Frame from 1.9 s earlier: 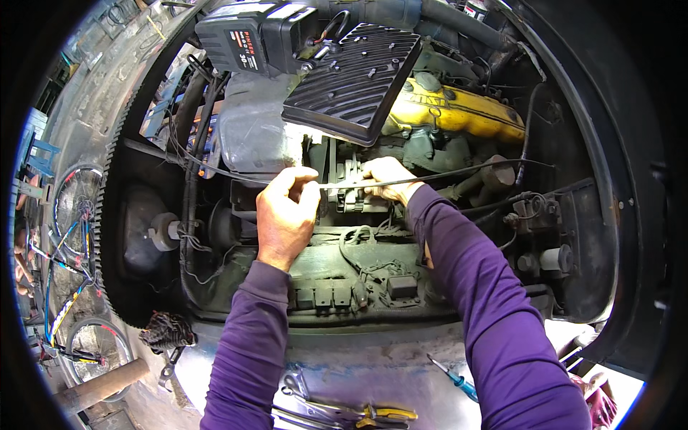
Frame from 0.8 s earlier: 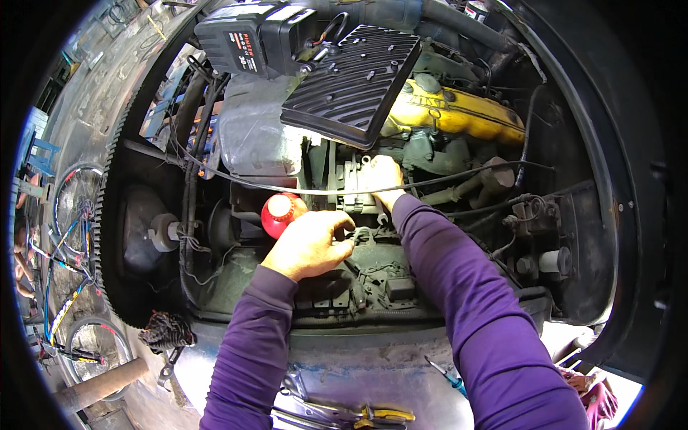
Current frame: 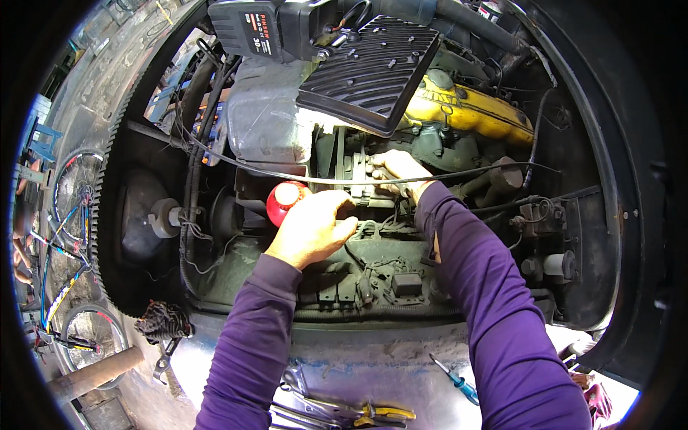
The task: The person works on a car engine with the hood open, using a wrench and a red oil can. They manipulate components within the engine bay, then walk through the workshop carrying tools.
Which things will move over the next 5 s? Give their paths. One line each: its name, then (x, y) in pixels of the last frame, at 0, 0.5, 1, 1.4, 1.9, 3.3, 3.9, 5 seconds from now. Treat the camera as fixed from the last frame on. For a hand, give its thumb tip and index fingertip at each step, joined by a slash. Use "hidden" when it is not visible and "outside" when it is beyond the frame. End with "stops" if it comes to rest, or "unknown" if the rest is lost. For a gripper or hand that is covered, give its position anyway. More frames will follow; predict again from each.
small silver wrench: (389, 177) (390, 174) (384, 186) (390, 191) (393, 178) (392, 164) (382, 189) (397, 161)
long thin black cable: (358, 182) (358, 182) (358, 182) (356, 186) (356, 159) (354, 146) stops
left hand: (353, 219)/(348, 205) (356, 212)/(351, 198) (354, 209)/(350, 193) (355, 215)/(350, 201) (351, 204)/(349, 160) (347, 201)/(338, 147) stops
right hand: (374, 157)/(373, 166) (373, 158)/(374, 166) (367, 168)/(370, 168) (378, 173)/(377, 160) (374, 156)/(374, 165) (380, 148)/(381, 155) (370, 174)/(372, 176) (379, 150)/(384, 154)

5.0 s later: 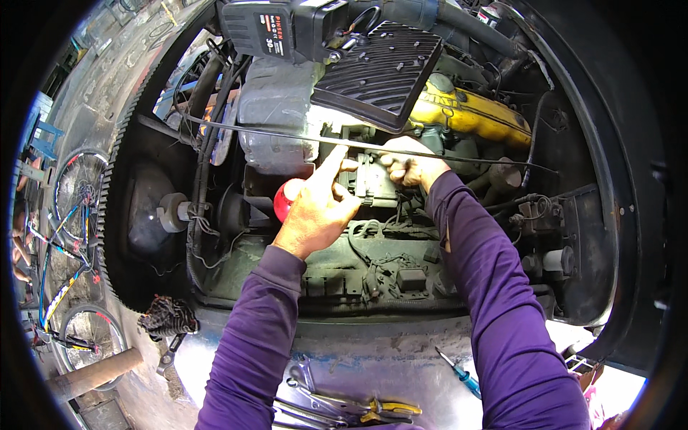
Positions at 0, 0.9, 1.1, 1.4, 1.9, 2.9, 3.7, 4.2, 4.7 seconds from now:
small silver wrench: (400, 162) (400, 172) (400, 167) (376, 178) (389, 188) (397, 171) (390, 182) (402, 174) (371, 176)
right hand: (382, 151)/(387, 155) (385, 160)/(386, 165) (387, 149)/(387, 158) (371, 176)/(373, 161) (375, 170)/(376, 172) (381, 153)/(383, 162) (387, 181)/(387, 155) (388, 154)/(389, 163) (367, 176)/(373, 159)

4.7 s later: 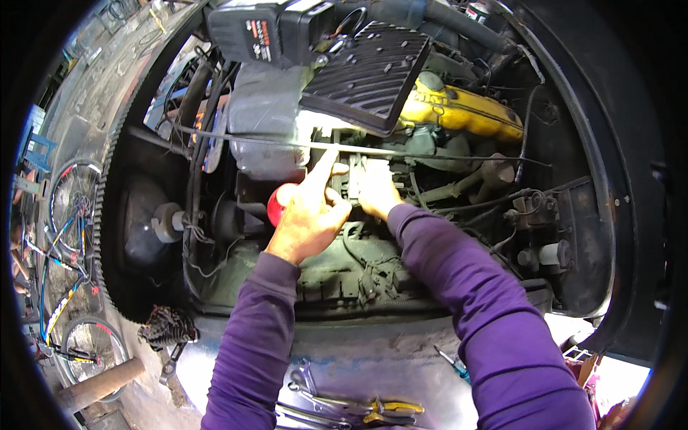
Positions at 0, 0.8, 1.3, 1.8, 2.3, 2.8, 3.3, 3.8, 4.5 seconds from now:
small silver wrench: (363, 177) (393, 164) (373, 181) (389, 172) (387, 191) (393, 164) (386, 190) (370, 178) (392, 161)
right hand: (359, 177)/(366, 160) (373, 149)/(381, 154) (369, 177)/(372, 172) (371, 155)/(371, 159) (373, 177)/(371, 178) (369, 159)/(368, 164) (373, 176)/(370, 173) (367, 181)/(365, 161) (374, 154)/(376, 159)

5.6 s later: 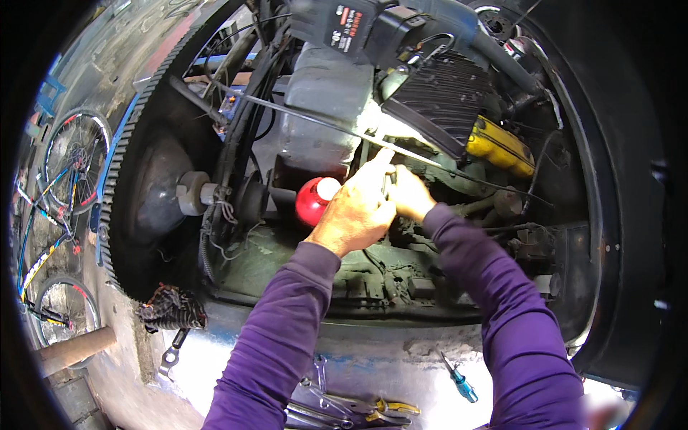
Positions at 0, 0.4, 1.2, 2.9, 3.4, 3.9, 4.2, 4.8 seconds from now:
small silver wrench: (393, 183) (393, 184) (412, 183) (410, 187) (409, 198) (398, 191) (388, 188) (396, 189)

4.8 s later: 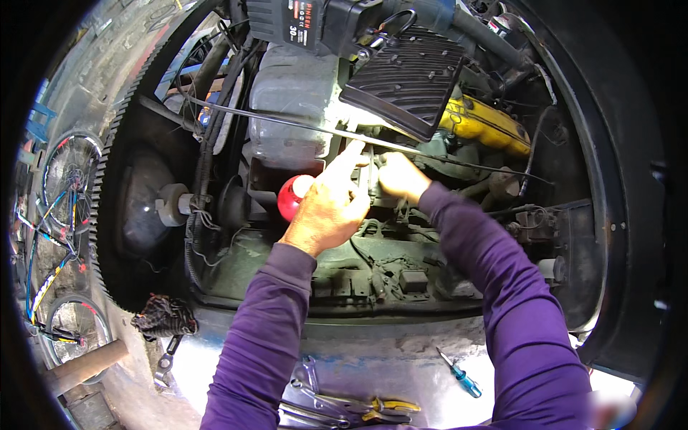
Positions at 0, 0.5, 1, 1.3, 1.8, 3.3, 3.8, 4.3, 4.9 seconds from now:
small silver wrench: (385, 180) (403, 176) (407, 160) (381, 177) (406, 170) (382, 180) (403, 173) (400, 183) (407, 162)
right hand: (379, 170)/(378, 168) (387, 164)/(386, 172) (384, 154)/(388, 157) (376, 172)/(378, 172) (387, 158)/(388, 165) (375, 176)/(382, 161) (381, 165)/(381, 169) (385, 167)/(383, 170) (388, 153)/(388, 159)

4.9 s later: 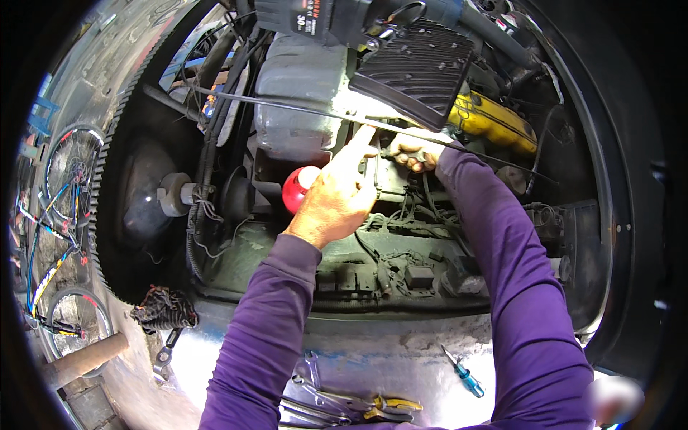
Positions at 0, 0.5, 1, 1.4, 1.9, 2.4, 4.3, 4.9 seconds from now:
small silver wrench: (414, 156) (388, 183) (380, 195) (403, 138) (398, 145) (392, 146) (396, 147) (390, 187)
long thin black cable: (378, 125) (385, 134) (385, 139) (383, 135) stops
left hand: (366, 185)/(372, 134) (357, 188)/(358, 135) (357, 193)/(353, 132) (362, 193)/(362, 130) (368, 196)/(374, 149) (364, 197)/(374, 161) (360, 199)/(371, 177) (362, 204)/(367, 185)
right hand: (394, 147)/(395, 153) (382, 172)/(381, 161) (376, 177)/(373, 173) (382, 148)/(385, 156) (388, 135)/(386, 147) (379, 143)/(382, 148) (387, 130)/(385, 143) (383, 172)/(380, 165)

